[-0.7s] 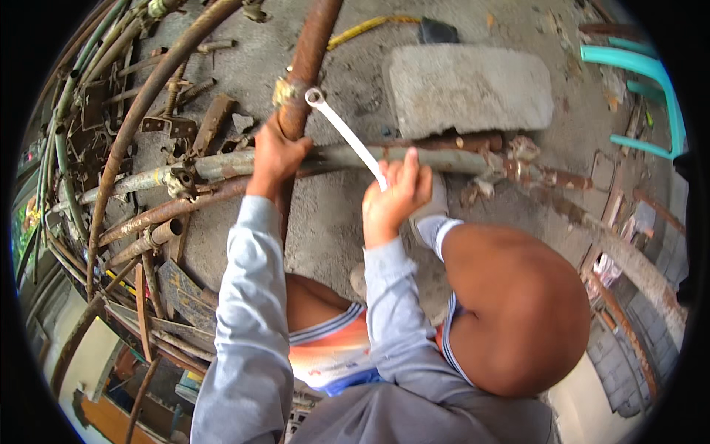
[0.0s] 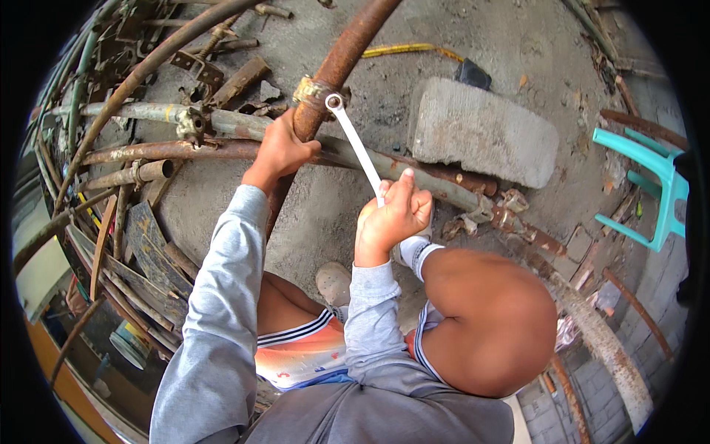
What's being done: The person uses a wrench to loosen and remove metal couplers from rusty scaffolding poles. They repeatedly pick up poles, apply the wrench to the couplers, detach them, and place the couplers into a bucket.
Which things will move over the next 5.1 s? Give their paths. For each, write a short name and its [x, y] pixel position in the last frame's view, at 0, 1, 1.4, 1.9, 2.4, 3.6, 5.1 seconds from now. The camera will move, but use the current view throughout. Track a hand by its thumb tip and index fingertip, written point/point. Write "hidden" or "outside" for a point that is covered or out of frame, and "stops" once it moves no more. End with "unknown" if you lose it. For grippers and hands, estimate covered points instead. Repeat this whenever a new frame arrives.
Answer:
rusty scaffolding pole with coupler: [312, 109] [328, 146] [339, 137] [332, 133] [326, 141] [76, 278] hidden
silver combination wrench: [358, 150] [375, 137] [375, 121] [389, 93] [391, 87] outside [565, 22]
left hand: [315, 142]/[304, 117] [270, 220]/[253, 196] [296, 234]/[283, 220] [303, 223]/[289, 209] [303, 227]/[291, 209] [107, 376]/[69, 346] unknown
right hand: [410, 173]/[407, 207] [410, 138]/[411, 181] [379, 131]/[388, 120] [401, 125]/[406, 123] [424, 115]/[422, 110] outside [596, 65]/[598, 82]

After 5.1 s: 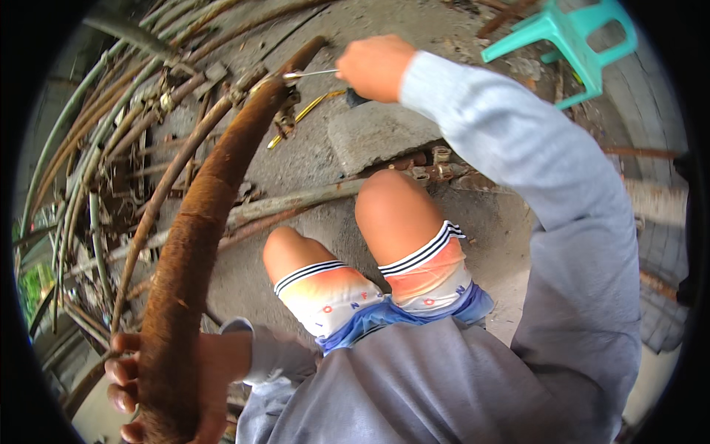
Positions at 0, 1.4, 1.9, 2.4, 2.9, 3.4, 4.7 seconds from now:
rusty scaffolding pole with coupler: [238, 144] [359, 204] [331, 191] [325, 186] [297, 178] [285, 178] [295, 166]
silver combination wrench: [318, 73] [381, 160] [352, 153] [355, 162] [338, 160] [318, 161] [324, 141]
left hand: outside/[123, 429] [394, 336]/[389, 337] [360, 251]/[347, 254] [342, 245]/[326, 250] [299, 246]/[292, 245] [286, 240]/[272, 235] [292, 237]/[281, 226]
right hand: [342, 76]/[360, 74] [397, 169]/[415, 168] [367, 162]/[380, 160] [365, 177]/[376, 178] [374, 163]/[375, 166] [332, 171]/[335, 180] [357, 149]/[333, 143]

